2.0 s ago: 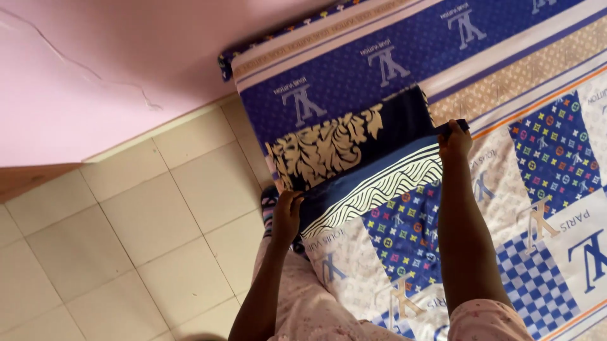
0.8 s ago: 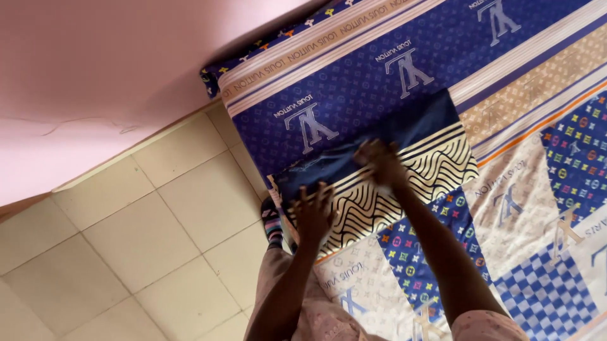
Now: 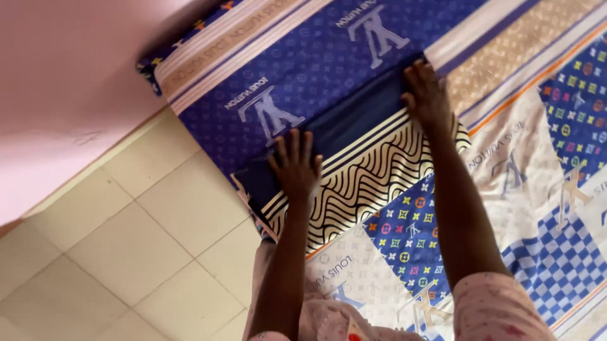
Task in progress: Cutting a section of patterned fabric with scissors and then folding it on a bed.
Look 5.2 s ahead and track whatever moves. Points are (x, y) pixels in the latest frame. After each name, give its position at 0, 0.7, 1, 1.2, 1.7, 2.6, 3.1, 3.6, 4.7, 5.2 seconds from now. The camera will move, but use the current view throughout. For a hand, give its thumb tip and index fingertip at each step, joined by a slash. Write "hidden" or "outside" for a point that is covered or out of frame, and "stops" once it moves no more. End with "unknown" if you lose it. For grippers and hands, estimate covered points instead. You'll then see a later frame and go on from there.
navy and cream patterned fabric: (353, 159) (351, 162) (359, 154) (356, 152) (338, 183) (324, 191) (317, 184) (315, 171) (478, 280) outside
left hand: (321, 160)/(312, 137) (337, 222)/(329, 200) (338, 226)/(327, 202) (336, 224)/(325, 202) (331, 207)/(332, 195) (275, 184)/(266, 177) (287, 188)/(271, 188) (297, 206)/(269, 195) (462, 306)/(492, 304) outside
right hand: (398, 99)/(406, 72) (438, 146)/(457, 124) (449, 136)/(467, 126) (446, 133)/(458, 129) (393, 187)/(395, 173) (312, 251)/(304, 241) (344, 196)/(368, 179) (354, 183)/(367, 167) (529, 269)/(518, 264) outside

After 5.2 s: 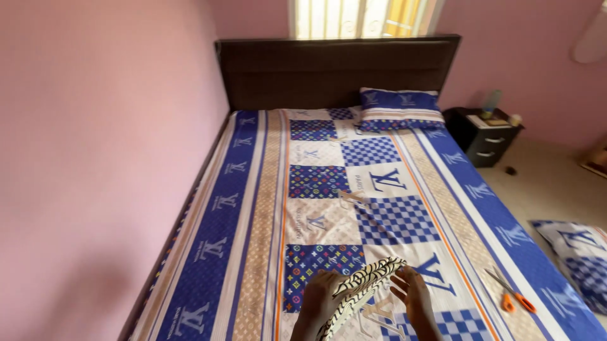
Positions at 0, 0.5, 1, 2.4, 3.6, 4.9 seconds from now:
navy and cream patterned fabric: (362, 286) (405, 300) outside outside outside outside
left hand: (351, 292)/(346, 279) (409, 287)/(410, 272) (472, 322)/(479, 306) outside outside outside
right hand: (409, 269)/(402, 268) (441, 308)/(442, 298) outside outside outside outside

